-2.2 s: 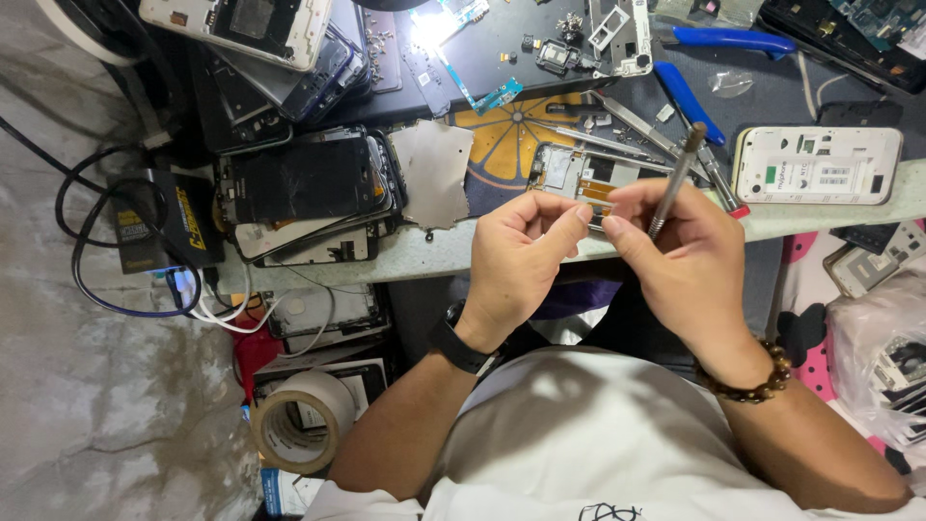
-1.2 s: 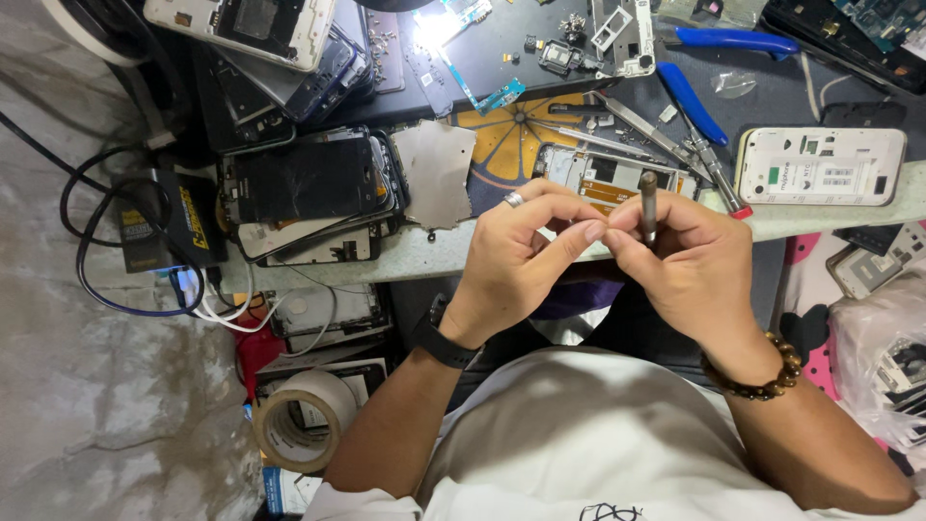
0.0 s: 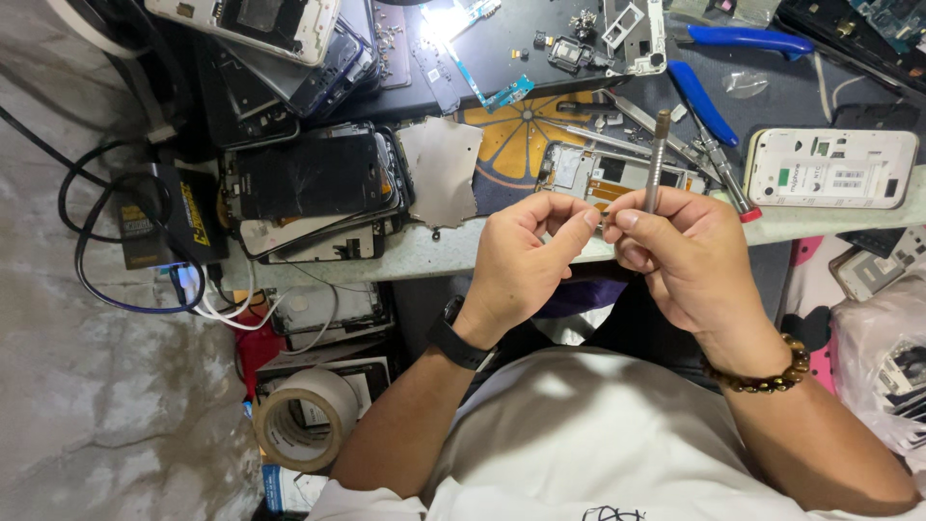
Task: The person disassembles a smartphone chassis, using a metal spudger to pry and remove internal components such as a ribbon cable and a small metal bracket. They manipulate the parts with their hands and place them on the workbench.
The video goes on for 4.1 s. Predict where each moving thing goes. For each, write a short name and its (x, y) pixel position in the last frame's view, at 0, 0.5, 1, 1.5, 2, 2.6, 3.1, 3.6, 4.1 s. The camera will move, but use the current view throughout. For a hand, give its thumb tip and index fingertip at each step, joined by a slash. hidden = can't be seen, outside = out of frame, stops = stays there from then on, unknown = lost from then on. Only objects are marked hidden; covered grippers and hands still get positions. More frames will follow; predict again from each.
metal spudger with knurled handle: (655, 168) (651, 171) (658, 170) (662, 171) (669, 178) (659, 191) (660, 181) (652, 198) (678, 212)
left hand: (591, 216)/(596, 217) (592, 220)/(594, 219) (584, 221)/(595, 208) (599, 226)/(603, 211) (599, 224)/(603, 215) (599, 231)/(602, 216) (600, 221)/(605, 212) (594, 216)/(600, 216) (588, 198)/(594, 200)
right hand: (626, 217)/(616, 212) (615, 222)/(613, 215) (621, 220)/(618, 216) (628, 217)/(619, 217) (623, 222)/(619, 218) (619, 226)/(620, 221) (620, 228)/(618, 224) (618, 231)/(619, 226) (637, 241)/(639, 241)

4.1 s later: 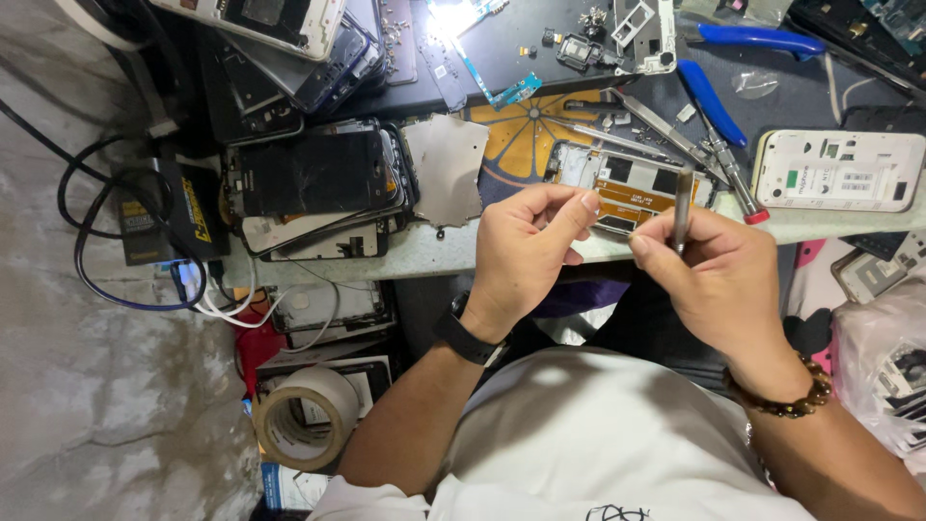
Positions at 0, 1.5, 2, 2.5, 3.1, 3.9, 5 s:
metal spudger with knurled handle: (681, 213) (641, 17) hidden hidden hidden hidden (677, 212)
left hand: (592, 198)/(598, 201) (562, 185)/(556, 181) (570, 191)/(561, 187) (563, 191)/(554, 185) (545, 213)/(552, 198) (571, 230)/(567, 221) (637, 230)/(616, 157)
right hand: (641, 242)/(642, 241) (627, 31)/(642, 29) outside outside (632, 250)/(667, 172) (630, 258)/(676, 184) (629, 244)/(627, 228)

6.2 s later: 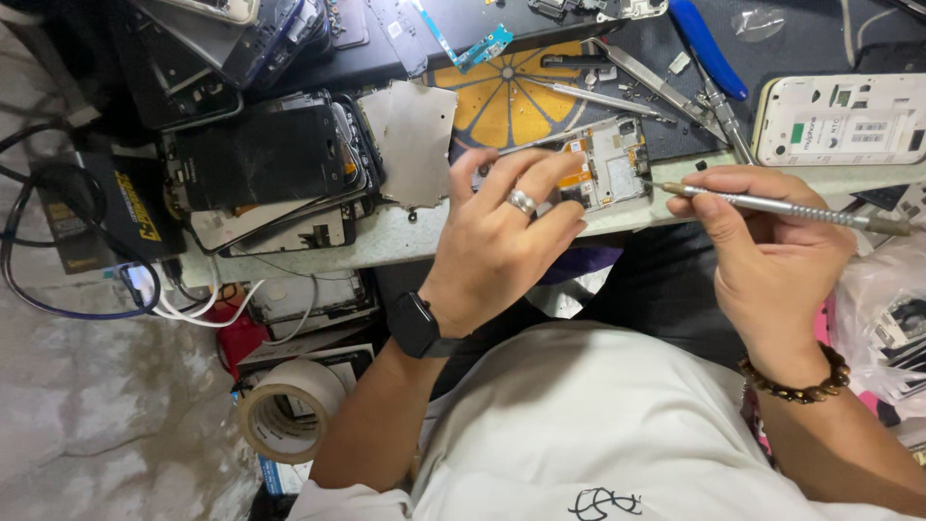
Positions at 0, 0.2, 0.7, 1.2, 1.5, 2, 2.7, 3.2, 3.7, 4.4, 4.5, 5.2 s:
metal spudger with knurled handle: (774, 207) (757, 212) (753, 222) (763, 203) (742, 199) (739, 200) (735, 230) (777, 225) (785, 218) (738, 182) (737, 178) (734, 166)
left hand: (574, 228)/(571, 214) (587, 220)/(587, 205) (597, 229)/(598, 219) (583, 217)/(586, 218) (588, 219)/(585, 218) (589, 223)/(586, 222) (584, 212)/(588, 201) (636, 217)/(625, 196) (621, 193)/(614, 187) (574, 232)/(564, 179) (568, 226)/(558, 164) (563, 227)/(574, 131)
right hand: (700, 195)/(707, 187) (688, 202)/(693, 197) (687, 218)/(692, 211) (694, 201)/(701, 191) (671, 200)/(683, 193) (668, 207)/(677, 199) (675, 224)/(685, 218) (704, 208)/(723, 200) (714, 202)/(728, 195) (668, 194)/(682, 177) stops

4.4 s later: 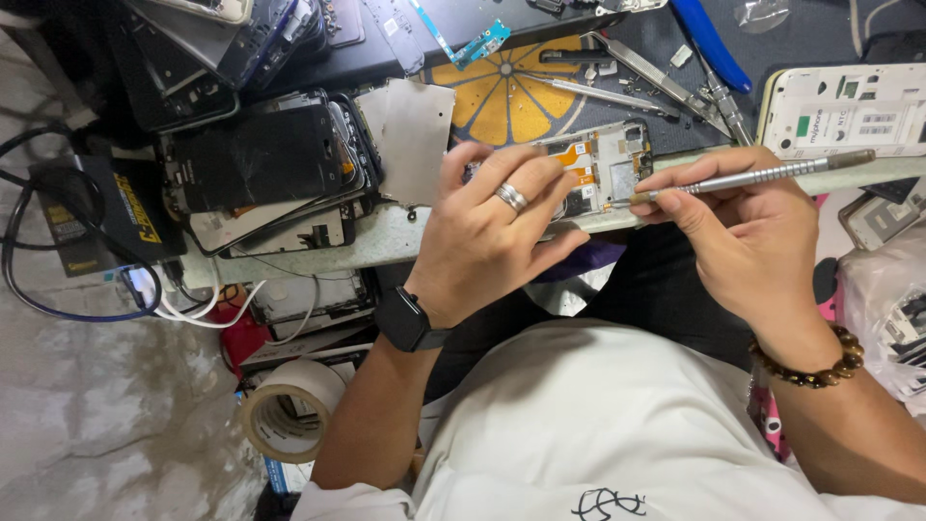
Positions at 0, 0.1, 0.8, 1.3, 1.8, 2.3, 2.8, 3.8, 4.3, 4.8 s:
phone chassis with orange ribbon cables: (561, 175) (561, 175) (573, 174) (592, 186) (593, 185) (592, 186) (596, 186) (567, 171) stops
left hand: (578, 231)/(566, 177) (571, 225)/(560, 163) (566, 226)/(576, 128) (575, 217)/(601, 150) (569, 210)/(601, 146) (573, 210)/(600, 148) (573, 200)/(605, 147) (571, 219)/(570, 126) stops
right hand: (673, 192)/(688, 173) (673, 189)/(688, 170) (672, 186)/(690, 173) (677, 187)/(691, 178) (679, 180)/(690, 169) (682, 184)/(689, 179) (678, 186)/(691, 177) (677, 200)/(691, 197) (675, 197)/(687, 191) (663, 197)/(675, 183)

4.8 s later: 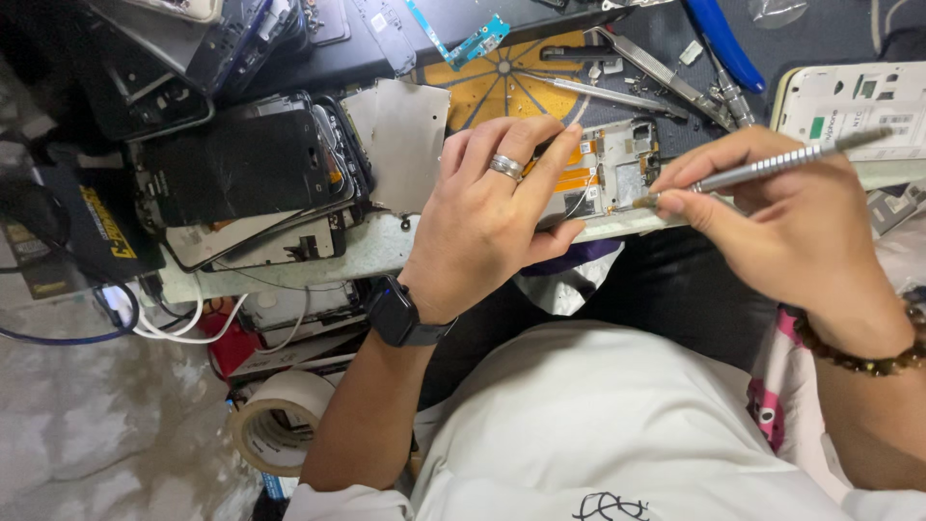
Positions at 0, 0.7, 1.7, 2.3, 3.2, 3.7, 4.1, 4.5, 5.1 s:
metal spudger with knurled handle: (755, 169) (719, 256) (745, 249) (745, 245) (674, 284) (713, 249) (755, 189) (769, 153) (739, 114)
right hand: (669, 198)/(681, 183) (655, 237)/(677, 224) (678, 228)/(703, 223) (675, 211)/(713, 206) (627, 227)/(662, 224) (652, 210)/(681, 211) (678, 184)/(700, 181) (692, 168)/(712, 161) (674, 164)/(682, 149)

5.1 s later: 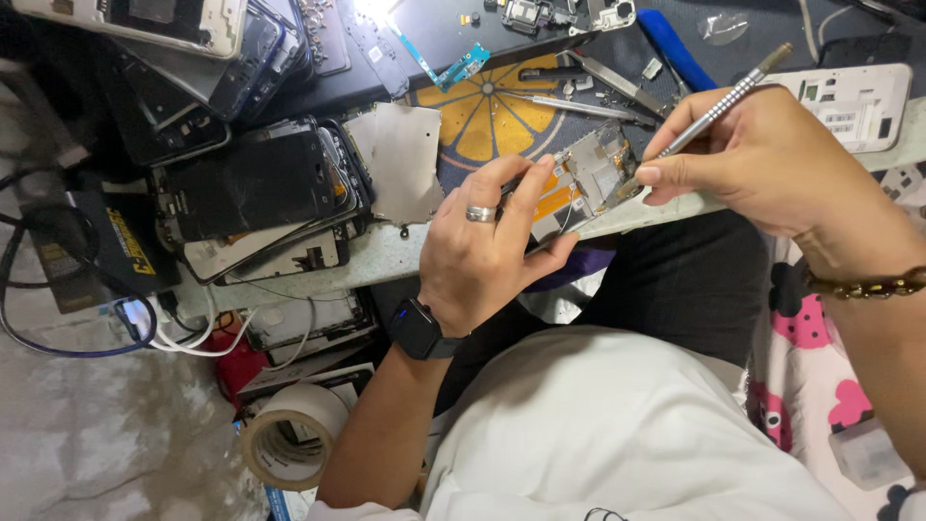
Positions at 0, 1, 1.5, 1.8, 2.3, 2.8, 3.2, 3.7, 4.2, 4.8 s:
metal spudger with knurled handle: (697, 126) (705, 153) (712, 175) (679, 144) (627, 203) (655, 195) (651, 189) (646, 173) (638, 159) (663, 217)
phone chassis with orange ribbon cables: (561, 192) (558, 192) (555, 155) (573, 165) (581, 215) (588, 199) (583, 192) (580, 192) (578, 187) (591, 208)
thin small ribbon cable: hidden hidden hidden hidden hidden (587, 188) (583, 178) (576, 168) (568, 165) hidden
left hand: (564, 233)/(547, 158) (564, 232)/(541, 153) (580, 208)/(513, 133) (572, 206)/(510, 153) (558, 201)/(538, 143) (532, 208)/(560, 184) (548, 203)/(554, 179) (530, 188)/(542, 168) (538, 167)/(536, 160) (524, 132)/(492, 136)
right hand: (645, 173)/(652, 160) (650, 199)/(649, 188) (668, 175)/(653, 166) (615, 176)/(619, 160) (627, 217)/(609, 181) (615, 210)/(611, 177) (611, 194)/(612, 162) (618, 182)/(605, 148) (631, 170)/(599, 141) (622, 207)/(622, 180)

